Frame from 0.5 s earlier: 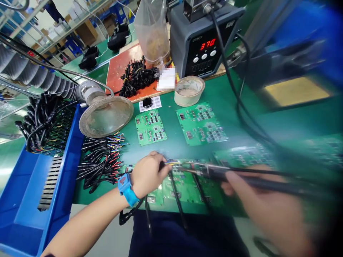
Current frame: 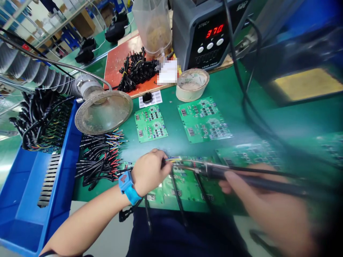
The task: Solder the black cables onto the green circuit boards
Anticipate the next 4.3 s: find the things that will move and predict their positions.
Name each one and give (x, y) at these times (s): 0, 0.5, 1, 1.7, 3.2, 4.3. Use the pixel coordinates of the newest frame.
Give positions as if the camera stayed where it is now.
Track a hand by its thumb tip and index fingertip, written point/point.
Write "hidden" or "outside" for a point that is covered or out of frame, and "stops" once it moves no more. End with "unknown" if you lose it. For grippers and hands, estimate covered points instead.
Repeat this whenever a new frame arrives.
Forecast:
soldering iron: (241, 177) (247, 172) (242, 173) (246, 171) (241, 173) (251, 175)
black cable with colored leads: (162, 163) (165, 162) (159, 160) (164, 166) (154, 173) (153, 177)
black cable with colored leads: hidden hidden hidden hidden (162, 176) (164, 185)
left hand: (170, 163)/(166, 163) (169, 162)/(169, 164) (171, 160)/(168, 169) (167, 166)/(170, 165) (172, 175)/(175, 168) (173, 178)/(177, 169)
right hand: (228, 171)/(230, 176) (241, 168)/(250, 174) (238, 168)/(243, 175) (241, 165)/(247, 171) (230, 166)/(238, 174) (242, 168)/(255, 175)

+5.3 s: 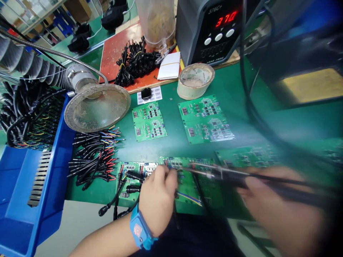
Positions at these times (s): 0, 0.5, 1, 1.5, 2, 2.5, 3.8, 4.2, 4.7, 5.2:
soldering iron: (252, 180) (265, 180) (282, 188) (304, 193) (305, 196) (305, 204) hidden (298, 186) (293, 185) (301, 185)
black cable with colored leads: (150, 182) (155, 188) (161, 195) stops
black cable with colored leads: (161, 186) (165, 172) (162, 156) (161, 167) (164, 165) (161, 168) (161, 170) (158, 167) stops
left hand: (165, 180)/(175, 171) (177, 173)/(177, 168) (177, 154)/(182, 153) (189, 164)/(190, 165) (197, 168)/(193, 170) (194, 166)/(190, 168) (188, 166)/(186, 168) (191, 166)/(188, 167) stops
right hand: (242, 172)/(254, 180) (251, 169)/(266, 178) (287, 182)/(306, 194) (291, 180)/(305, 189) (294, 186)/(297, 196) (296, 192)/(305, 206) unknown

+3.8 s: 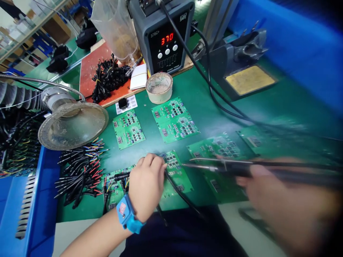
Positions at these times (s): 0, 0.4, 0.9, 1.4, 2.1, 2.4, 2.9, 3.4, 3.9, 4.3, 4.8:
soldering iron: hidden (237, 165) (232, 164) (236, 164) (239, 165) (241, 165) (238, 166) (235, 165) (235, 164) (265, 99) (299, 25)
black cable with colored leads: (142, 173) (140, 170) (139, 170) (139, 171) (141, 172) (141, 173) (142, 174) (143, 169) (143, 168) (142, 140) (142, 139)
left hand: (163, 164)/(163, 167) (166, 163)/(165, 166) (165, 162)/(165, 165) (165, 162)/(165, 165) (166, 163)/(167, 165) (168, 170)/(171, 165) (168, 168)/(171, 171) (167, 164)/(170, 173) (167, 164)/(169, 172) (171, 162)/(170, 161) (147, 186)/(143, 166)

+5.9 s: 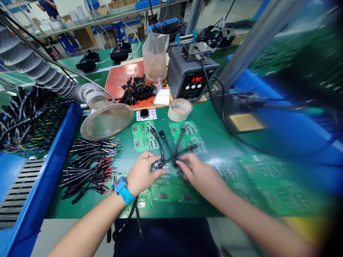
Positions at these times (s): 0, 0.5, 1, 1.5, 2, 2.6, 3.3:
black cable with colored leads: (160, 163) (155, 143) stops
green circuit board panel: (133, 193) (133, 193) (133, 193) (133, 193) (137, 202) stops
left hand: (164, 170)/(162, 156) (158, 159)/(154, 162) (158, 165)/(153, 157) (133, 163)/(138, 163) (122, 206)/(137, 191) (113, 201)/(116, 180) (120, 184)/(120, 184)
right hand: (182, 165)/(183, 163) (181, 184)/(176, 169) (173, 183)/(175, 166) (145, 193)/(138, 184) (141, 182)/(142, 183) (137, 203)/(136, 180) (151, 220)/(143, 188)

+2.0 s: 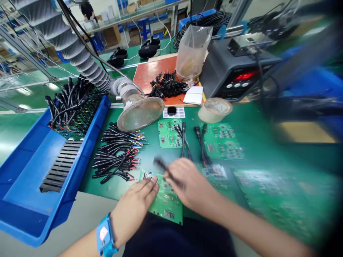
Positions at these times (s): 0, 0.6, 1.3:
left hand: (147, 197)/(161, 187) (140, 191)/(142, 172) (148, 176)/(148, 176)
right hand: (169, 179)/(169, 179) (161, 198)/(161, 176) (175, 218)/(172, 185)

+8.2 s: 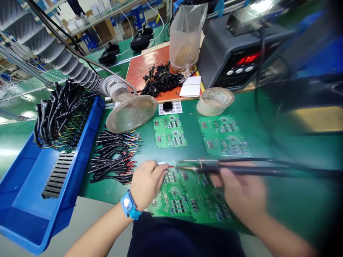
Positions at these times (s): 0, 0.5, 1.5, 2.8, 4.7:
soldering iron: (230, 168) (227, 168) (227, 169) (246, 173) (251, 209)
black cable with red lead: (153, 170) (150, 171) (148, 174) (154, 171) (147, 175)
left hand: (165, 172)/(167, 165) (165, 172)/(167, 164) (166, 173)/(168, 165) (165, 174)/(164, 166) (170, 203)/(178, 190)
right hand: (219, 167)/(219, 168) (216, 167)/(216, 171) (217, 169)/(215, 175) (242, 178)/(243, 176) (246, 207)/(246, 221)

